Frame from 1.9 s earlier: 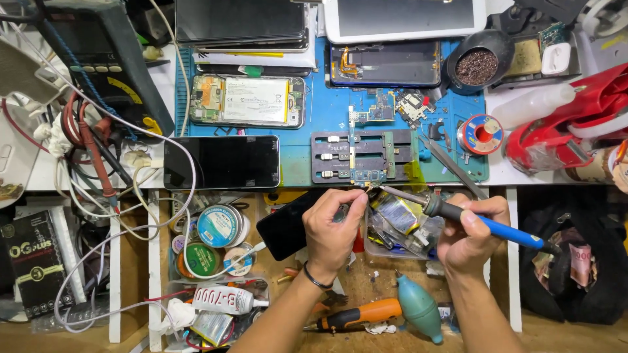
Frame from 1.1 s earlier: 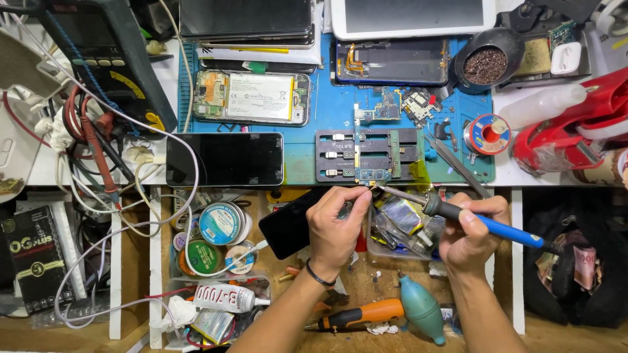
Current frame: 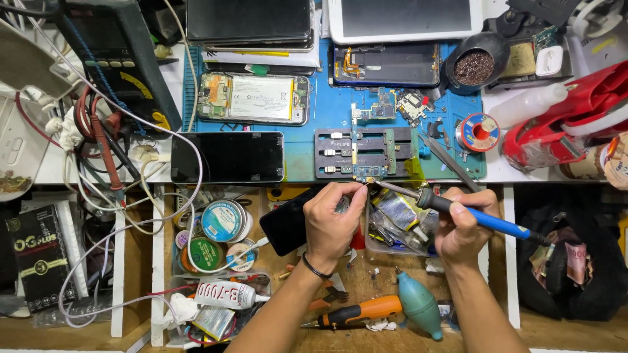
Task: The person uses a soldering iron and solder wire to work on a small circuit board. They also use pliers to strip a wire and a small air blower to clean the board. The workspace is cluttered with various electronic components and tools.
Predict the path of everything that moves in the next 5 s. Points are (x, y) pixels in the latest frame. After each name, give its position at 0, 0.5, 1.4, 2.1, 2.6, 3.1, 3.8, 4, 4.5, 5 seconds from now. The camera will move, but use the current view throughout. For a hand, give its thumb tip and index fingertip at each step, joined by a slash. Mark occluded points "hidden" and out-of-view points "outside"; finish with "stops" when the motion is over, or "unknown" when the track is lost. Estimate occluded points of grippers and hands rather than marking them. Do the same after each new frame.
left hand: (363, 189)/(364, 190) (363, 187)/(365, 190) (366, 191)/(368, 195) (366, 191)/(368, 196) (365, 189)/(367, 191) (369, 197)/(370, 206) (367, 190)/(369, 193) stops

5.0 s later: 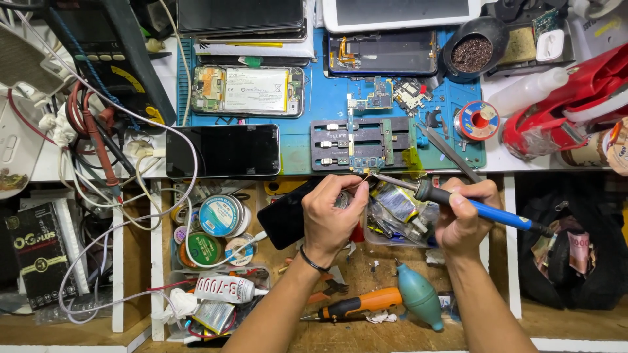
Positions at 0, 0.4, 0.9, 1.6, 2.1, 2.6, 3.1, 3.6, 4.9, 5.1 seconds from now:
blue-handled soldering iron: (456, 201) (455, 200) (456, 200) (456, 199) (473, 201) (466, 199) (462, 200) (461, 199) (467, 203) (476, 198)
left hand: (364, 182)/(362, 184) (359, 181)/(361, 182) (359, 181)/(361, 181) (359, 181)/(361, 181) (361, 191)/(362, 197) (365, 183)/(367, 185) (366, 183)/(366, 184) (366, 184)/(366, 182) (361, 191)/(362, 195) (361, 194)/(362, 200)
right hand: (455, 192)/(459, 196) (454, 192)/(458, 196) (455, 192)/(459, 196) (455, 192)/(459, 195) (477, 198)/(479, 201) (467, 193)/(467, 197) (459, 193)/(464, 197) (459, 192)/(463, 197) (466, 193)/(469, 198) (481, 193)/(484, 200)

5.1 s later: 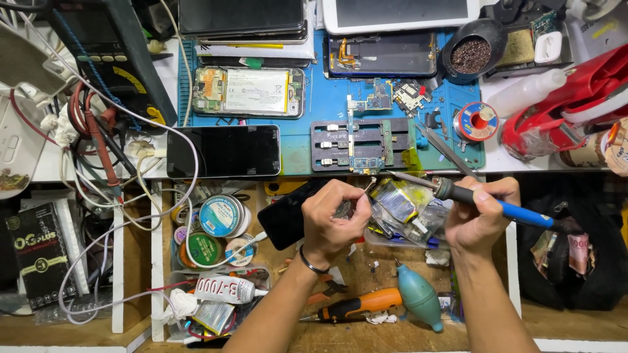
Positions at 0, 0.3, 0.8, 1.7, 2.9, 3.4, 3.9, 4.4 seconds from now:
blue-handled soldering iron: (475, 198) (463, 199) (456, 199) (456, 200) (455, 200) (459, 202) (469, 199) (462, 200)
right hand: (480, 193)/(483, 200) (462, 192)/(465, 198) (454, 193)/(459, 198) (455, 191)/(459, 197) (454, 189)/(457, 196) (458, 190)/(460, 197) (471, 190)/(471, 199) (460, 190)/(462, 198)

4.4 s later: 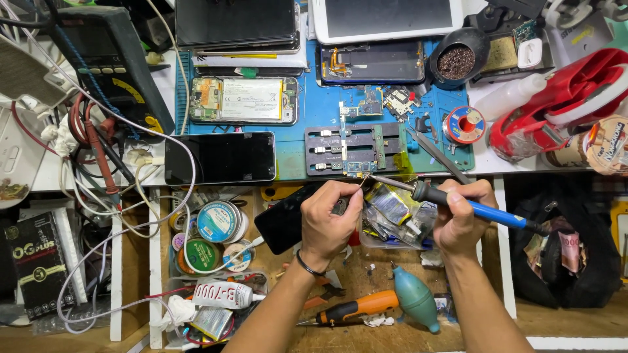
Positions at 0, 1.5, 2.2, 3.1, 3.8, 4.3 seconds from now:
blue-handled soldering iron: (452, 200) (451, 201) (463, 207) (447, 219) (445, 216) (471, 206)
small coil of solder wire: (341, 204) (340, 203) (368, 248) hidden hidden (381, 264)
left hand: (358, 191)/(360, 192) (352, 191)/(357, 188) (380, 250)/(377, 253) (402, 292)/(392, 281) (400, 291)/(389, 282) (390, 268)/(394, 269)
right hand: (451, 191)/(453, 199) (449, 192)/(452, 198) (468, 200)/(472, 207) (448, 216)/(454, 215) (446, 214)/(451, 214) (475, 200)/(479, 206)

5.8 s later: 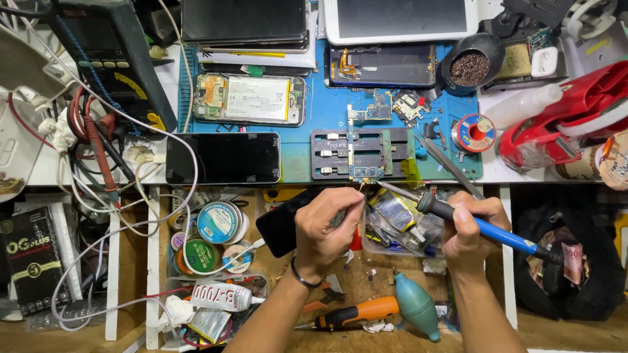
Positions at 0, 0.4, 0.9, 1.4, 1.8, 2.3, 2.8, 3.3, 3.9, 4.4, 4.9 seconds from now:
blue-handled soldering iron: (458, 215) (461, 215) (459, 217) (470, 210) (467, 212) (467, 213) (464, 212) (460, 213) stops
left hand: (361, 199)/(365, 202) (361, 200)/(365, 201) (361, 199)/(365, 202) (366, 201)/(369, 201) (367, 197)/(374, 197) (363, 197)/(372, 192) (364, 197)/(367, 195) stops
right hand: (461, 204)/(463, 214) (463, 204)/(466, 213) (460, 206)/(462, 214) (475, 199)/(475, 209) (469, 201)/(467, 209) (470, 200)/(468, 209) (467, 201)/(466, 210) (461, 201)/(461, 210) stops

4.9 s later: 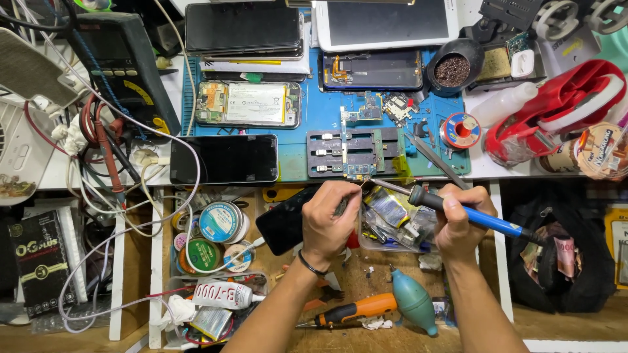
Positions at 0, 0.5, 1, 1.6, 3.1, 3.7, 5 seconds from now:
blue-handled soldering iron: (447, 206) (446, 206) (446, 207) (454, 206) (442, 208) (441, 207) (461, 220)
left hand: (357, 192)/(360, 192) (357, 192)/(361, 192) (356, 192)/(360, 193) (349, 188)/(351, 191) (351, 192)/(354, 195) (350, 190)/(352, 191) (388, 255)/(382, 253)
right hand: (448, 194)/(449, 203) (446, 195)/(447, 204) (447, 195)/(449, 206) (454, 195)/(458, 207) (442, 198)/(446, 207) (441, 197)/(445, 206) (466, 217)/(469, 217)

